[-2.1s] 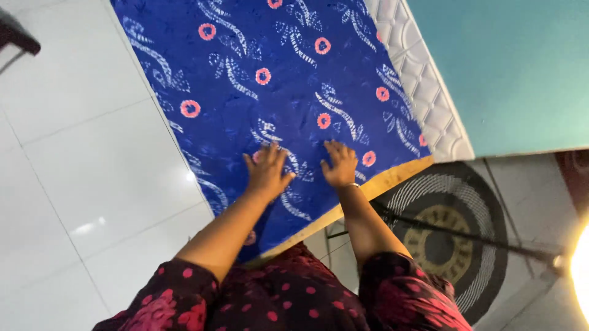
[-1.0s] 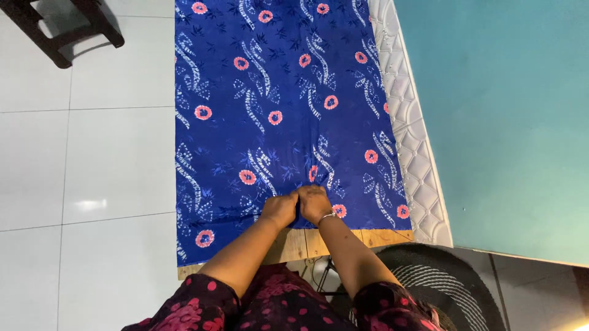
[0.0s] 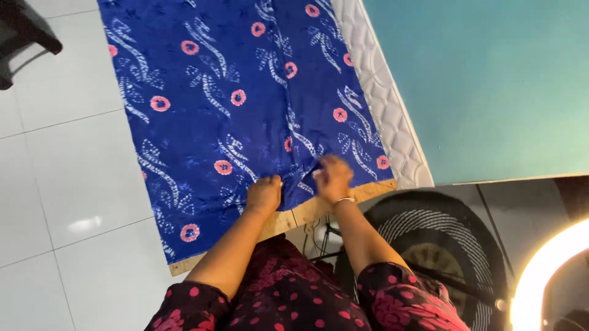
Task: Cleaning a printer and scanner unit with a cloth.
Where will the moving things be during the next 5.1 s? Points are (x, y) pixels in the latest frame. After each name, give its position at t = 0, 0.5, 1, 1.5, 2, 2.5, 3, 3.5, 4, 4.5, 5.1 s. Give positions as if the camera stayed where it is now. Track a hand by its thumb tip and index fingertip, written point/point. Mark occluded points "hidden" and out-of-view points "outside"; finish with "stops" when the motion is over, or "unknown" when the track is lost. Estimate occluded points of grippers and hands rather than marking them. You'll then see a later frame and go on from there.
blue patterned fabric: (248, 110) (248, 110) (250, 117) (247, 128) (242, 134) (238, 142) (235, 121) (227, 120) (231, 113) (228, 114) (227, 119)
left hand: (280, 187)/(278, 182) (303, 206)/(305, 192) (261, 197)/(262, 188) (170, 204)/(148, 194) (156, 229)/(154, 236) (184, 213)/(171, 198) (305, 179)/(306, 161) (312, 164)/(312, 163) (316, 165)/(318, 161) (319, 171)/(321, 167) (324, 176)/(325, 173)
right hand: (316, 176)/(321, 161) (375, 165)/(377, 164) (371, 160)/(380, 154) (310, 166)/(316, 151) (190, 234)/(189, 223) (243, 196)/(239, 192) (369, 153)/(379, 141) (357, 143)/(359, 139) (349, 139)/(361, 145) (355, 145)/(366, 155) (360, 152)/(371, 163)

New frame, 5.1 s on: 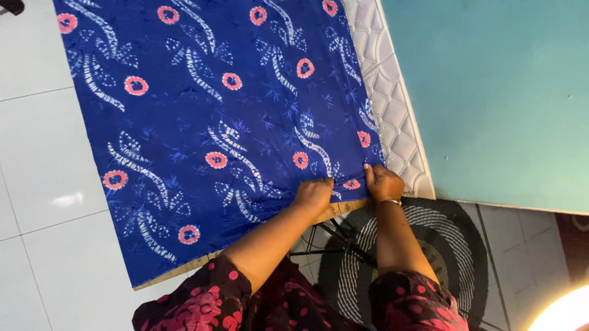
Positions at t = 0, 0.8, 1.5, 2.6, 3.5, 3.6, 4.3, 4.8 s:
blue patterned fabric: (223, 120) (227, 135) (236, 141) (225, 139) (231, 157) (232, 157) (234, 151) (225, 147)
left hand: (327, 188)/(328, 184) (280, 241)/(282, 229) (280, 243)/(279, 237) (169, 250)/(174, 245) (134, 244)/(125, 247) (131, 245)/(126, 248) (281, 237)/(283, 217) (312, 229)/(313, 228)
right hand: (366, 164)/(376, 176) (387, 189)/(396, 190) (384, 183)/(395, 181) (185, 243)/(179, 240) (222, 259)/(222, 250) (223, 259)/(222, 252) (363, 184)/(376, 173) (352, 184)/(355, 185)

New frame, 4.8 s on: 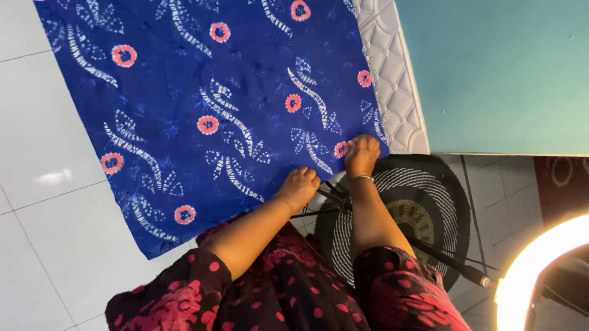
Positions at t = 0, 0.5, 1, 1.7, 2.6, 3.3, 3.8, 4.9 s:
blue patterned fabric: (221, 106) (218, 101) (221, 85) (221, 81) (208, 89) (209, 97) (232, 104) (238, 99)
left hand: (313, 186)/(313, 185) (326, 144)/(321, 122) (318, 137)/(320, 135) (322, 140)/(324, 134) (325, 151)/(328, 147) (298, 190)/(299, 184) (267, 166)/(265, 161) (110, 175)/(116, 173)
right hand: (351, 141)/(354, 141) (336, 124)/(341, 111) (337, 124)/(339, 115) (341, 128)/(338, 126) (344, 140)/(342, 137) (389, 139)/(389, 146) (394, 144)/(392, 151) (382, 134)/(395, 135)

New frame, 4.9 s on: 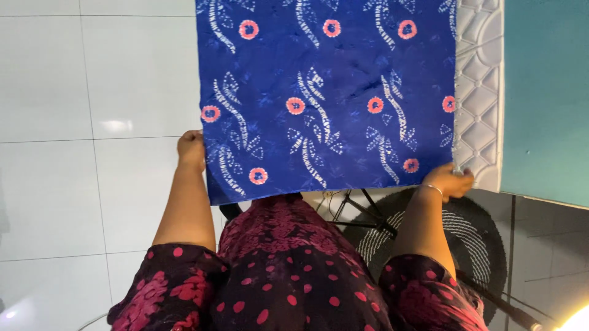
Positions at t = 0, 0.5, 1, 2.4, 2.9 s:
blue patterned fabric: (327, 97) (318, 92) (316, 85) (270, 66) (278, 34)
left hand: (200, 132)/(204, 132) (199, 92)/(200, 85) (200, 65)/(195, 70) outside outside
right hand: (451, 165)/(465, 170) (299, 131)/(313, 122) (264, 139)/(284, 122) (253, 197)/(248, 205) (229, 73)/(251, 73)

